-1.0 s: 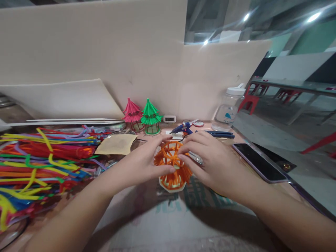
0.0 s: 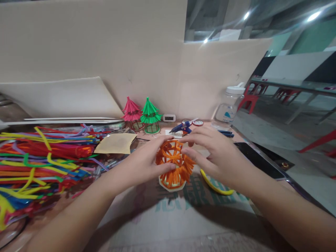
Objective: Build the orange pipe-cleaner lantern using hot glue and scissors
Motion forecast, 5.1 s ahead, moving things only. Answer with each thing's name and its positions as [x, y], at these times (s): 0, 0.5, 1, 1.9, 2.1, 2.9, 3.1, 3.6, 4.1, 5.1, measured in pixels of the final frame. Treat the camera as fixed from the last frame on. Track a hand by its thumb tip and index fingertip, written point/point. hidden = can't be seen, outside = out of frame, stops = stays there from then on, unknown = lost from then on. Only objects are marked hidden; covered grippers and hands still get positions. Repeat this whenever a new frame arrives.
left hand: [175, 165]/[178, 138] [176, 167]/[177, 138] [175, 158]/[177, 151] [174, 155]/[175, 154] [175, 155]/[176, 155] [172, 166]/[174, 137] [172, 165]/[175, 136] [177, 166]/[178, 136] [177, 166]/[180, 137] [171, 165]/[179, 135]
right hand: [185, 149]/[180, 148] [181, 162]/[175, 162] [180, 162]/[174, 163] [180, 162]/[173, 163] [180, 162]/[173, 162] [188, 154]/[185, 150] [186, 152]/[182, 152] [178, 159]/[178, 162] [179, 158]/[180, 164] [198, 155]/[197, 155]

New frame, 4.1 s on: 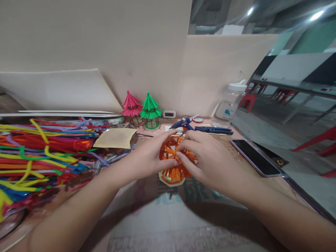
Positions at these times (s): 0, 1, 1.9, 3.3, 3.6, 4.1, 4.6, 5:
short orange pipe cleaner: hidden hidden hidden [204, 127] [193, 126] [177, 129] [202, 111] [201, 113]
left hand: [177, 161]/[181, 132] [172, 159]/[180, 130] [155, 151]/[161, 130] [137, 140]/[139, 133] [171, 126]/[169, 132] [170, 134]/[172, 129] [167, 152]/[163, 120] [174, 167]/[182, 140]
right hand: [180, 153]/[181, 158] [199, 151]/[197, 150] [205, 141]/[205, 147] [219, 135]/[219, 135] [220, 128]/[214, 132] [179, 132]/[173, 133] [211, 117]/[201, 119] [210, 119]/[201, 122]

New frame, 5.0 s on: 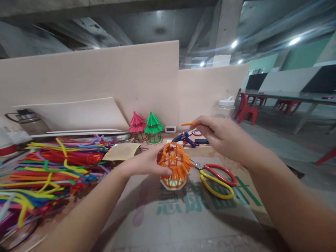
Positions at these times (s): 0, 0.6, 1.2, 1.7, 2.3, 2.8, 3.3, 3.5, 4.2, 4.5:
orange pipe-cleaner lantern: [174, 166] [180, 161] [174, 153] [171, 158] [171, 160] stops
short orange pipe cleaner: [191, 125] [193, 121] [190, 124] [180, 130] [171, 139] [171, 142] [174, 142] [175, 139] [179, 146] [174, 143]
left hand: [173, 173]/[179, 149] [178, 173]/[185, 152] [176, 159]/[172, 141] [171, 157]/[170, 143] [166, 140]/[167, 138] [171, 144]/[171, 144] [163, 140]/[164, 141] [160, 137]/[161, 140] [169, 145]/[169, 145] [172, 147]/[172, 146]
right hand: [198, 128]/[191, 131] [199, 125]/[194, 130] [200, 127]/[193, 131] [188, 132]/[180, 132] [180, 140]/[176, 141] [177, 143]/[172, 146] [187, 141]/[181, 144] [192, 138]/[187, 140] [187, 144]/[185, 144] [179, 146]/[174, 147]

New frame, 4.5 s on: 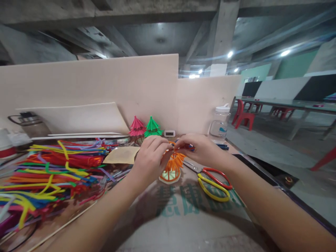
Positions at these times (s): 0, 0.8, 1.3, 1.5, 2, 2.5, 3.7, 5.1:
left hand: [172, 150]/[172, 149] [173, 158]/[166, 138] [178, 160]/[176, 141] [174, 154]/[176, 150] [171, 151]/[173, 152] [173, 152]/[175, 152] [174, 161]/[176, 156] [172, 156]/[174, 153]
right hand: [179, 149]/[174, 150] [180, 148]/[177, 150] [182, 152]/[180, 154] [181, 152]/[179, 155] [181, 153]/[178, 154] [181, 152]/[179, 154] [179, 155]/[175, 156] [179, 155]/[174, 157]

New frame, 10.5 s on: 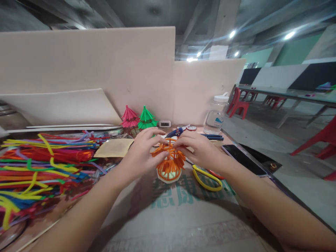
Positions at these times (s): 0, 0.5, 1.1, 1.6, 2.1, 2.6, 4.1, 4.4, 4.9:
left hand: [168, 151]/[170, 146] [164, 151]/[167, 151] [164, 149]/[168, 150] [166, 148]/[171, 149] [166, 152]/[168, 149] [166, 152]/[168, 151] [173, 154]/[175, 150] stops

